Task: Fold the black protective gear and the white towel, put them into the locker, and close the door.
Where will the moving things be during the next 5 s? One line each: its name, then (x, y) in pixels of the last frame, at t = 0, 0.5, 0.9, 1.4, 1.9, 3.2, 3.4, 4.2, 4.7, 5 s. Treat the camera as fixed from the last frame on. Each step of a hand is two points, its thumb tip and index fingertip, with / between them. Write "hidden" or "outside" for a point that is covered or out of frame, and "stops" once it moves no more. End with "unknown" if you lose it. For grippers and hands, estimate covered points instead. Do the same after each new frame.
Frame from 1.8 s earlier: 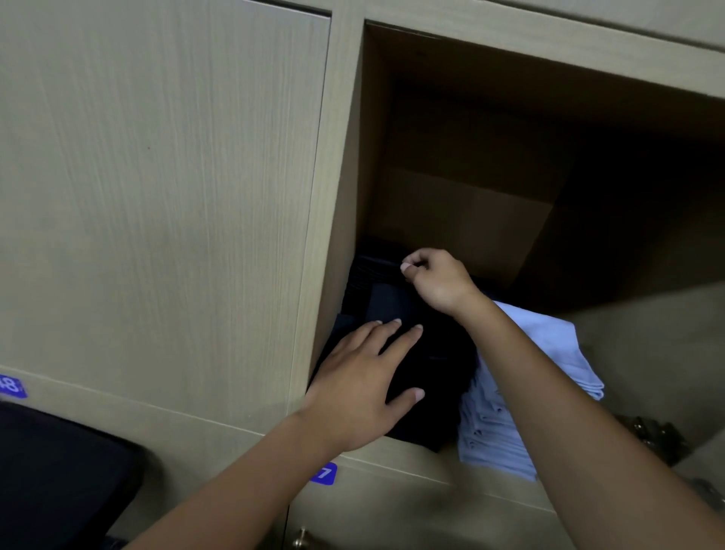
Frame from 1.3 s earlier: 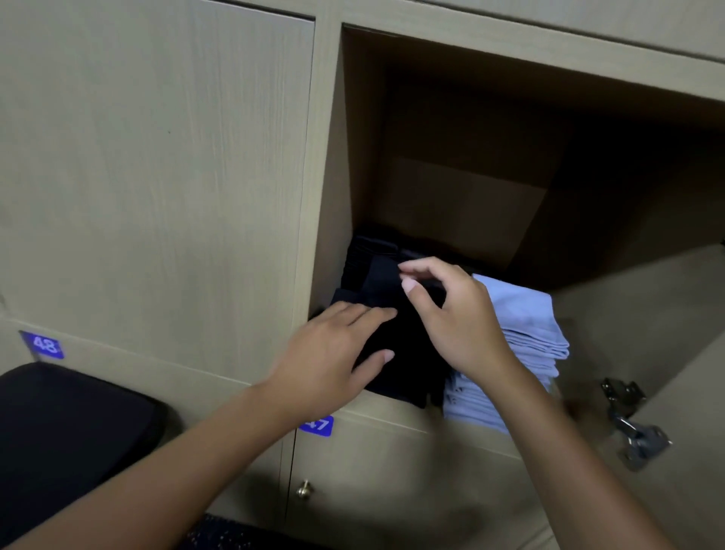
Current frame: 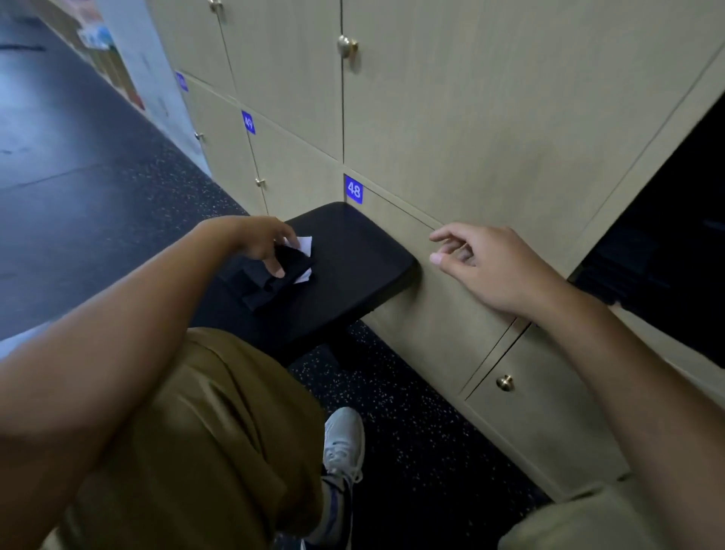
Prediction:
folded black wrist guard: (278, 268) (270, 272) (328, 249) (443, 212) (568, 202) outside outside outside outside outside
left hand: (276, 277)/(293, 251) (288, 265)/(287, 246) (345, 239)/(321, 216) (458, 183)/(415, 184) (606, 156)/(532, 175) outside outside outside outside (698, 262)/(692, 241)
right hand: (435, 253)/(430, 238) (438, 259)/(435, 245) (439, 260)/(434, 249) (490, 241)/(486, 235) (590, 238)/(572, 255) outside outside outside outside outside

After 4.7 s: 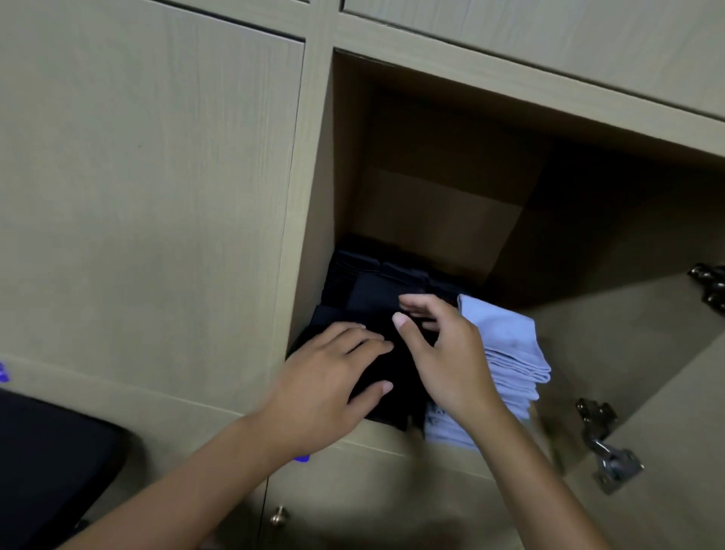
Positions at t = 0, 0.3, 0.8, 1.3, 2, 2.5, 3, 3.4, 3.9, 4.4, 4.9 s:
folded black wrist guard: outside outside outside outside outside outside (188, 445) (313, 423) (451, 361) (552, 313) (483, 279)
left hand: (387, 381)/(388, 347) (333, 403)/(333, 373) (122, 413)/(128, 387) outside outside outside (140, 425)/(130, 399) (286, 401)/(279, 392) (420, 352)/(409, 355) (536, 364)/(506, 335) (520, 427)/(518, 358)
right hand: (398, 315)/(396, 299) (385, 352)/(378, 332) (246, 438)/(239, 413) outside/(33, 539) outside/(61, 514) outside/(114, 516) (230, 448)/(223, 431) (357, 368)/(345, 361) (459, 367)/(448, 354) (572, 308)/(557, 314) (493, 284)/(498, 284)

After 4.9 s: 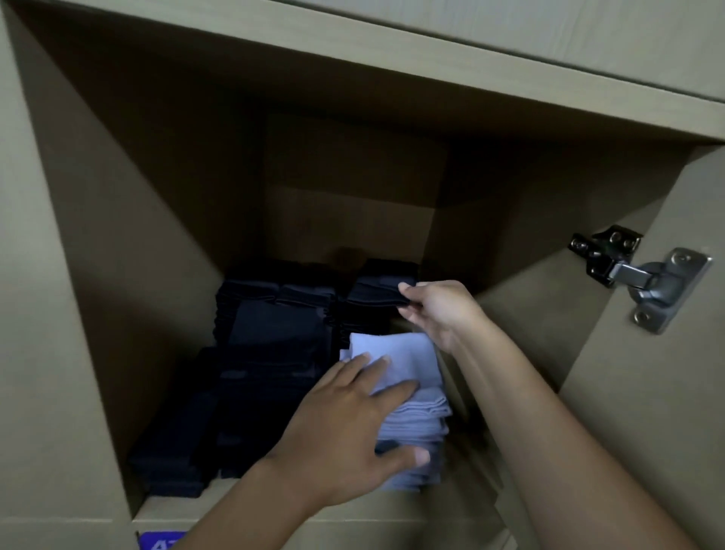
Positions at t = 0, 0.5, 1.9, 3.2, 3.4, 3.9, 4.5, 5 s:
folded black wrist guard: (383, 285) (368, 284) (337, 336) hidden hidden hidden hidden hidden
left hand: (430, 452)/(423, 367) (435, 447)/(428, 360) (175, 491)/(199, 442) outside outside outside outside outside/(185, 509)
right hand: (397, 288)/(403, 288) (387, 298)/(388, 293) (275, 411)/(266, 404) outside outside outside outside (251, 482)/(253, 481)

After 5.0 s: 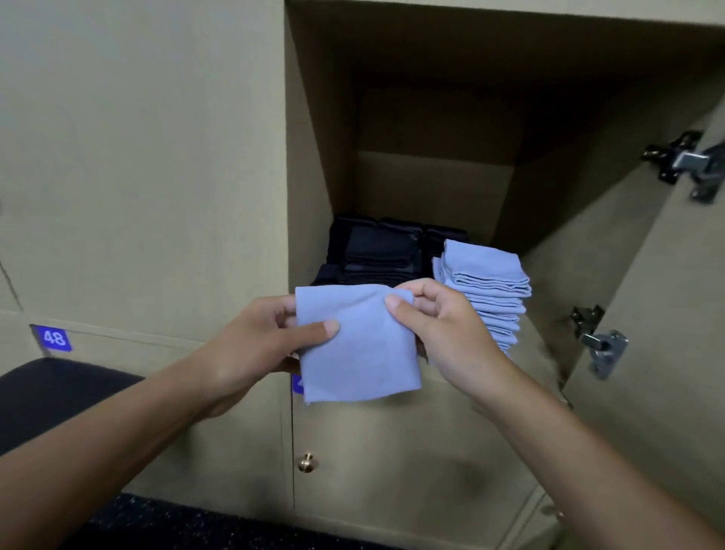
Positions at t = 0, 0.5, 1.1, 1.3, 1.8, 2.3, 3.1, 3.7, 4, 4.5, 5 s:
folded white towel: (358, 342) (430, 293) (499, 235) (499, 243) (493, 252) (493, 254) (493, 254) (493, 254) (493, 254) hidden hidden
wooden locker door number 34: (663, 340) (663, 340) (663, 340) (663, 340) (663, 340) (663, 340) (663, 340) outside outside (531, 238) (482, 212)
left hand: (334, 322)/(349, 308) (415, 253)/(390, 238) (483, 233)/(480, 216) (488, 234)/(482, 228) (480, 248)/(471, 246) (436, 301)/(432, 295) outside outside outside outside outside
right hand: (389, 298)/(387, 303) (460, 296)/(459, 278) (528, 256)/(536, 243) (529, 254)/(528, 244) (518, 258)/(517, 255) (519, 272)/(512, 261) unknown

